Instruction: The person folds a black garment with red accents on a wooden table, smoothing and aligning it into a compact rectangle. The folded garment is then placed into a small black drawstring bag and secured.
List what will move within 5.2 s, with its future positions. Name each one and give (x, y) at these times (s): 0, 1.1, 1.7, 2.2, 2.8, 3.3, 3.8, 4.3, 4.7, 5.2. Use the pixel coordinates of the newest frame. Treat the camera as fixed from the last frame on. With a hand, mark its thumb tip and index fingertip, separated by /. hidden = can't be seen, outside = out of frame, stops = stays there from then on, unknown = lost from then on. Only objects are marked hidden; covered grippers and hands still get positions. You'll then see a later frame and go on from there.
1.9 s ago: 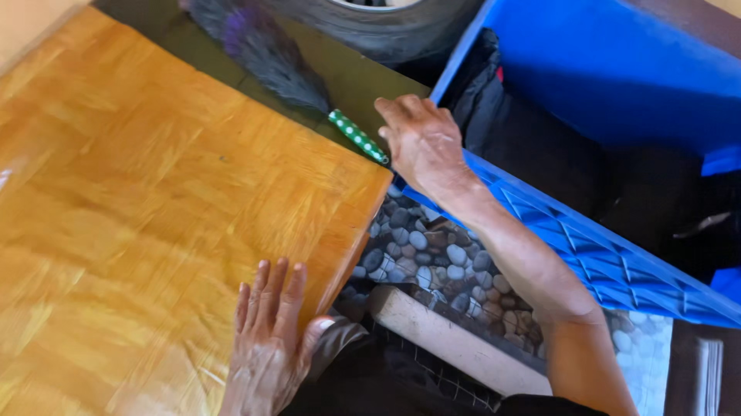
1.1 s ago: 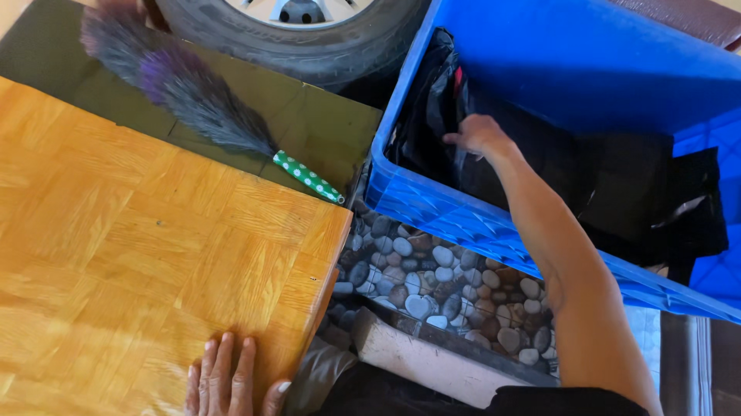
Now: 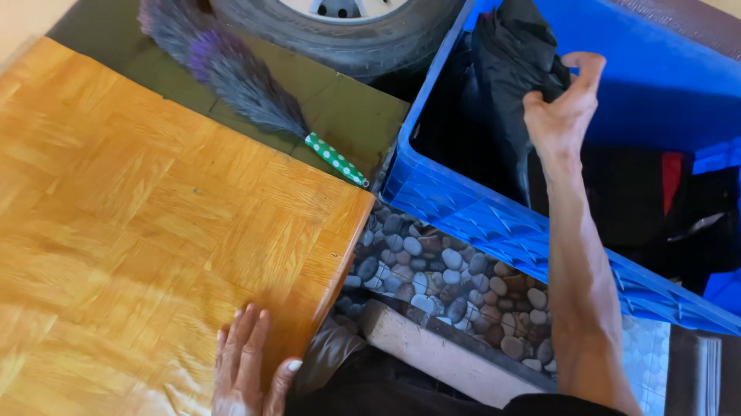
black garment with red accents: (519, 81) (127, 407) outside outside outside outside outside outside outside outside
left hand: (282, 353)/(258, 302) outside outside outside outside outside outside outside outside outside
right hand: (533, 112)/(579, 77) outside (70, 409)/(24, 361) outside outside (68, 211)/(87, 162) (17, 402)/outside (23, 395)/outside (24, 392)/outside (9, 398)/outside

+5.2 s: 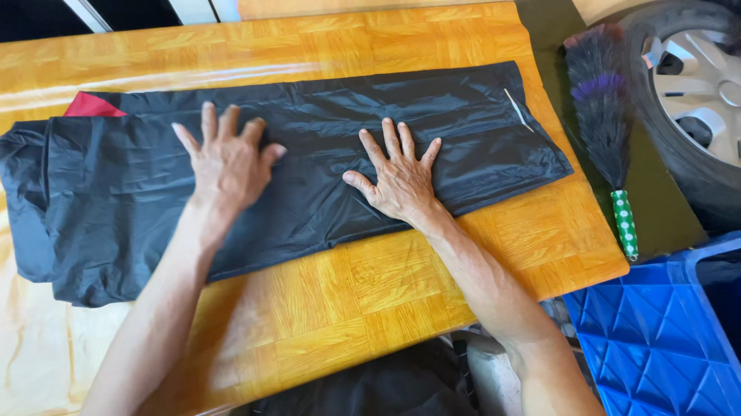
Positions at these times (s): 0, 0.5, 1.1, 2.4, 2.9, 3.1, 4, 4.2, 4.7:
black garment with red accents: (289, 176) (289, 176) (289, 176) (274, 171) (279, 166) (280, 164) (278, 170) stops
left hand: (308, 179)/(281, 140) (321, 191)/(289, 148) (317, 193)/(287, 148) (254, 176)/(199, 142) (174, 88)/(170, 80) (180, 93)/(139, 94) (280, 173)/(248, 136) (281, 171)/(238, 136) (209, 176)/(137, 138)
right hand: (342, 171)/(361, 130) (458, 166)/(484, 135) (275, 110)/(266, 76) (280, 101)/(285, 95) (288, 99)/(289, 95) (289, 98)/(289, 95) (280, 160)/(280, 126) (335, 153)/(342, 118) (428, 126)/(448, 101)

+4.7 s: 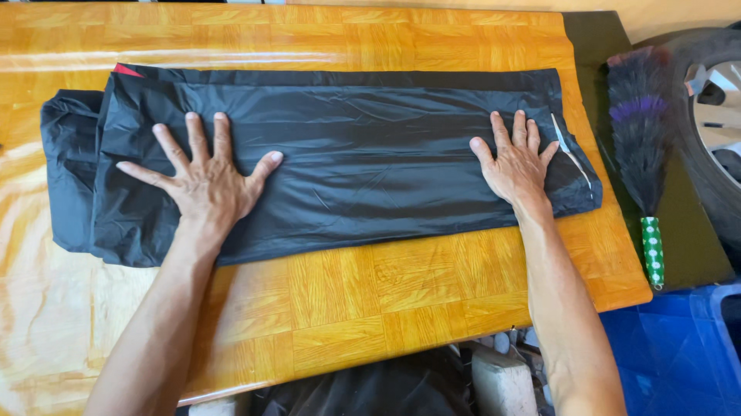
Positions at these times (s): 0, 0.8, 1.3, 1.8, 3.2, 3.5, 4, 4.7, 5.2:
black garment with red accents: (324, 159) (324, 159) (324, 159) (324, 159) (324, 159) (324, 159) (324, 159) (335, 172) (325, 165)
feather duster with green handle: (643, 162) (643, 162) (643, 162) (651, 169) (246, 204) (506, 154) (641, 167) (646, 171) (590, 144)
left hand: (257, 160)/(192, 114) (294, 144)/(257, 101) (296, 148)/(258, 104) (295, 150)/(260, 101) (347, 253)/(313, 177) (349, 225)/(324, 168) (332, 134)/(309, 81) (335, 180)/(340, 195) (356, 274)/(350, 226)
right hand: (476, 137)/(497, 114) (366, 169)/(381, 129) (433, 168)/(451, 134) (653, 227)/(667, 230) (368, 267)/(336, 238) (582, 252)/(598, 215) (603, 245)/(648, 209) (609, 246)/(660, 215) (459, 276)/(442, 233)

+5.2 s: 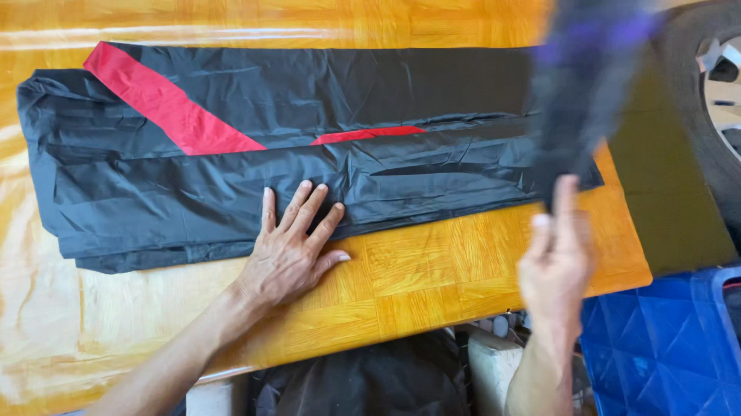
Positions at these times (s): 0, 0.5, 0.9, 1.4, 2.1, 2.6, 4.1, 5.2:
black garment with red accents: (313, 144) (313, 144) (313, 144) (313, 144) (309, 151) (316, 151) (302, 147) (318, 201)
feather duster with green handle: (575, 110) (578, 149) (213, 185) (591, 138) (611, 151) (465, 155) (605, 128) (469, 137)
left hand: (344, 258)/(336, 208) (341, 255)/(332, 206) (284, 241)/(269, 216) (304, 205)/(292, 171) (310, 187)/(304, 164) (309, 196)/(319, 208) (312, 84)/(300, 52) (351, 264)/(343, 226)
right hand: (448, 256)/(429, 213) (528, 227)/(549, 180) (332, 248)/(293, 211) (595, 226)/(614, 201) (602, 226)/(624, 201) (456, 265)/(433, 231) (582, 211)/(610, 186) (439, 288)/(416, 248)

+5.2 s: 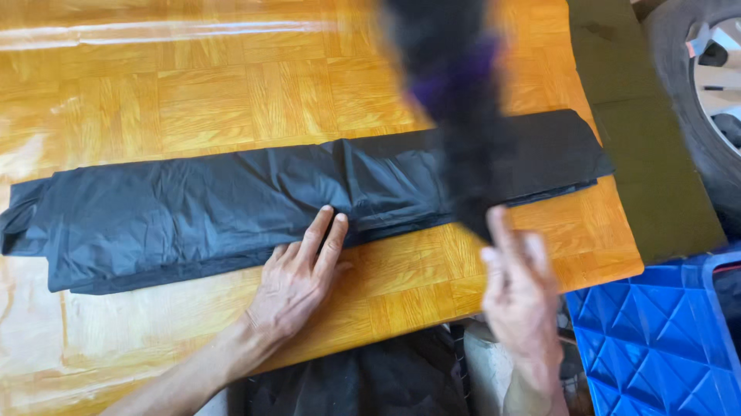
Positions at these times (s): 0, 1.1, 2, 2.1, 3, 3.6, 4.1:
black garment with red accents: (313, 199) (313, 199) (307, 140) (307, 145) (304, 139) (327, 93) (304, 177)
feather duster with green handle: (467, 133) (420, 166) (628, 156) (621, 159) (629, 149) (627, 152) (678, 89)
left hand: (347, 264)/(338, 225) (345, 270)/(329, 226) (315, 108)/(294, 26) (326, 155)/(321, 93) (276, 184)/(302, 174) (277, 153)/(306, 159) (304, 250)/(315, 245)
right hand: (437, 286)/(413, 246) (550, 251)/(553, 212) (606, 235)/(632, 208) (608, 235)/(631, 208) (608, 233)/(637, 205) (608, 232)/(634, 205) (563, 182)/(559, 152)

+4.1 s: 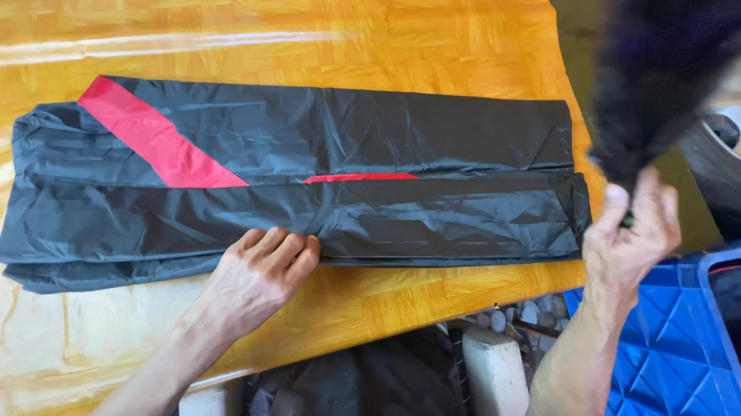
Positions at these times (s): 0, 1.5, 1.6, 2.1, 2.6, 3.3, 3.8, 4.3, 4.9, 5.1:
black garment with red accents: (301, 179) (276, 134) (272, 124) (314, 127) (308, 130) (267, 124) (253, 168) (258, 136) stops
feather duster with green handle: (648, 92) (562, 170) (503, 141) (263, 194) (498, 232) (614, 122) (600, 120) (569, 135) stops
left hand: (300, 247)/(310, 242) (286, 93)/(288, 85) (288, 93)/(290, 79) (290, 92)/(284, 81) (275, 88)/(274, 88) (306, 193)/(304, 210) (304, 236)/(313, 239) (306, 221)/(304, 203) (155, 216)/(112, 172) (185, 209)/(135, 155)
right hand: (549, 182)/(542, 154) (512, 246)/(539, 206) (427, 297)/(418, 245) (310, 279)/(275, 243) (609, 313)/(610, 269) (617, 193)/(639, 170) (622, 167)/(653, 141) (359, 182)/(362, 138) (361, 185)/(366, 141) (362, 187)/(364, 141)

